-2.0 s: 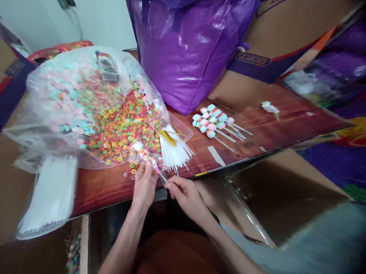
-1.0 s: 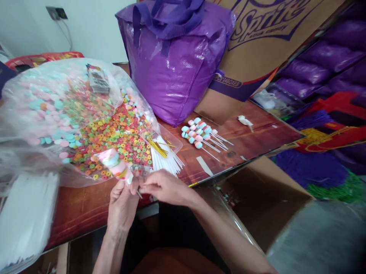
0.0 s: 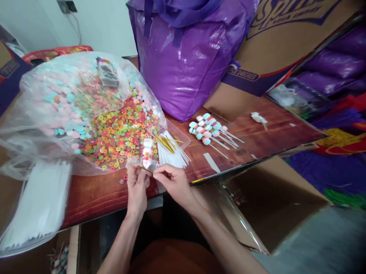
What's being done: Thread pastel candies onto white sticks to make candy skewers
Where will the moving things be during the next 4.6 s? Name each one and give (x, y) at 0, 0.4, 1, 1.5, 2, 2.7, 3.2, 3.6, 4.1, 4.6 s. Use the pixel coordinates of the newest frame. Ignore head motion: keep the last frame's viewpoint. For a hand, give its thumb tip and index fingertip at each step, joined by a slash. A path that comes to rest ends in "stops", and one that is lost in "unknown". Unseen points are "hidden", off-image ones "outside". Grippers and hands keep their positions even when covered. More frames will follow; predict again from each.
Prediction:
candy skewer in clear printed wrapper: (148, 155) (159, 158) (161, 160) (164, 159) (157, 157) (150, 176) (176, 184) (188, 171) (289, 197) hidden
clear printed wrapper: (133, 161) (133, 161) (133, 161) (133, 161) (133, 161) (133, 161) (133, 161) (133, 161) (144, 163) (156, 169)
gold twist tie: (146, 170) (152, 173) (158, 178) (157, 174) (158, 176) (154, 179) hidden hidden hidden hidden
left hand: (147, 167)/(143, 170) (157, 174)/(153, 175) (159, 176)/(156, 175) (159, 175)/(158, 173) (159, 172)/(153, 175) (144, 176)/(159, 190) (168, 185)/(182, 199) (200, 192)/(193, 188) (157, 165)/(150, 161) (155, 168)/(155, 167)
right hand: (156, 173)/(154, 176) (158, 175)/(159, 179) (159, 176)/(159, 178) (156, 173)/(158, 174) (163, 177)/(154, 174) (161, 179)/(161, 188) (184, 190)/(181, 195) (197, 195)/(189, 202) (271, 202)/(259, 203) (167, 175)/(166, 171)

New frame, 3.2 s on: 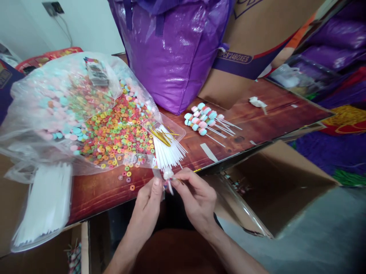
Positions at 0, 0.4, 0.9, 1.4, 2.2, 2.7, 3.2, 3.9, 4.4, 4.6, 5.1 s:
candy skewer in clear printed wrapper: (168, 175) (181, 162) (287, 179) hidden hidden hidden hidden hidden hidden hidden hidden
pastel candy skewer: hidden hidden hidden hidden hidden hidden hidden (177, 144) (167, 169) (166, 171) (163, 172)
clear printed wrapper: (136, 160) (136, 160) (142, 159) (153, 163) (151, 167) (152, 165) (150, 156) (138, 157) (135, 161) (134, 161) (143, 163)
left hand: (160, 177)/(175, 189) (192, 181)/(186, 178) (153, 159)/(146, 156) (149, 162)/(150, 161) (152, 163)/(149, 165) (149, 161)/(145, 160) (147, 151)/(140, 160) (130, 152)/(131, 158) (125, 156)/(127, 159) (126, 157)/(127, 158) (135, 158)/(135, 158)
right hand: (175, 180)/(172, 186) (190, 185)/(183, 192) (269, 186)/(258, 188) (161, 168)/(161, 164) (161, 161)/(169, 174) (168, 158)/(180, 171) (185, 137)/(186, 148) (194, 152)/(191, 151) (187, 174)/(184, 175) (186, 176)/(182, 178) (182, 175)/(178, 177)

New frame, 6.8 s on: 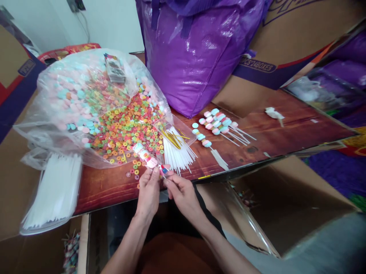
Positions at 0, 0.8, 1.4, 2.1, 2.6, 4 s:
pastel candy skewer: (146, 156) (141, 150) (145, 148) (160, 152) stops
clear printed wrapper: (148, 158) (141, 149) (145, 148) (160, 152) stops
gold twist tie: hidden hidden (173, 133) (155, 166) (159, 167) (158, 168)
left hand: (160, 166)/(163, 164) (147, 163)/(149, 162) (147, 162)/(146, 168) (156, 167)/(155, 169) (157, 165)/(153, 173) (161, 167)/(155, 169)
right hand: (166, 180)/(170, 194) (179, 136)/(179, 138) (180, 132)/(177, 133) (156, 166)/(161, 173) (161, 167)/(162, 173) (167, 173)/(157, 170)

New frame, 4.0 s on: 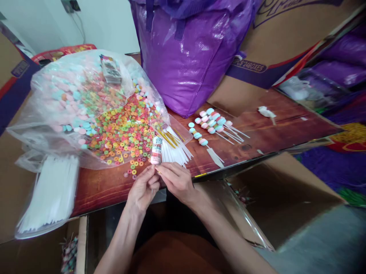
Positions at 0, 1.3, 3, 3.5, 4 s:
pastel candy skewer: (156, 151) (174, 162) hidden hidden hidden
clear printed wrapper: (156, 151) (172, 161) hidden hidden hidden
gold twist tie: (156, 167) (185, 188) hidden hidden hidden
left hand: (158, 166)/(152, 168) (188, 178)/(183, 175) (98, 160)/(89, 153) (102, 138)/(100, 127) (107, 147)/(98, 136)
right hand: (164, 172)/(154, 169) (185, 189)/(177, 193) unknown

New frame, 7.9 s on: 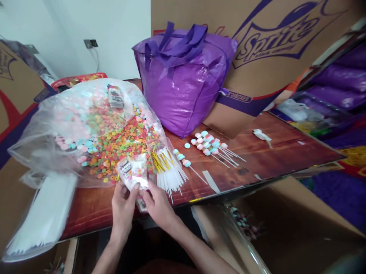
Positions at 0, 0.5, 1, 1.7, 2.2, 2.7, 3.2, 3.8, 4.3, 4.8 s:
stack of printed wrappers: (135, 177) (147, 169) stops
clear printed wrapper: hidden hidden (139, 177) (153, 189) (158, 187) (160, 180) (151, 175) (149, 176) (145, 177) (143, 178)
pastel candy skewer: (184, 161) (184, 161) (184, 161) (184, 161) (184, 161) (184, 161) (200, 166) (202, 149) stops
left hand: (139, 184)/(134, 181) (137, 169)/(143, 173) (136, 171)/(138, 171) (155, 182)/(154, 181) (155, 182)/(154, 183) (154, 174)/(152, 178) (143, 171)/(145, 175) (141, 171)/(141, 176) (137, 171)/(136, 178) (134, 174)/(134, 180)
right hand: (144, 190)/(142, 192) (155, 192)/(152, 187) (156, 193)/(153, 190) (166, 188)/(168, 198) (177, 185)/(180, 199) (196, 171)/(194, 179) (210, 176)/(206, 179) (215, 156)/(211, 158) (209, 148)/(207, 150) (203, 146)/(206, 145)

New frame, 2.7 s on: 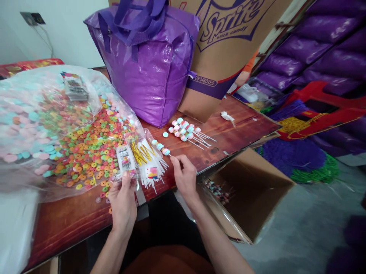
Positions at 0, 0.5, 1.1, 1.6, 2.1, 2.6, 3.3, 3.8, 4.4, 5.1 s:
clear printed wrapper: (137, 175) (129, 171) (126, 173) (121, 176) (119, 177) (119, 177) (120, 177) (121, 177) (105, 179) (118, 178)
pastel candy skewer: (164, 150) (177, 152) (178, 136) stops
left hand: (129, 170)/(128, 175) (120, 170)/(122, 173) (116, 169)/(117, 175) (110, 171)/(112, 179) (107, 175)/(110, 181) (107, 174)/(111, 182) (109, 173)/(112, 181) (109, 173)/(112, 182) (92, 176)/(98, 180) (108, 173)/(111, 179)
right hand: (172, 158)/(172, 166) (186, 161)/(183, 164) (189, 141)/(185, 143) (183, 135)/(182, 136) (178, 133)/(180, 132) (176, 128)/(178, 129) (172, 123)/(175, 126) (165, 119)/(166, 122) (176, 126)/(179, 129) (171, 180)/(168, 186)

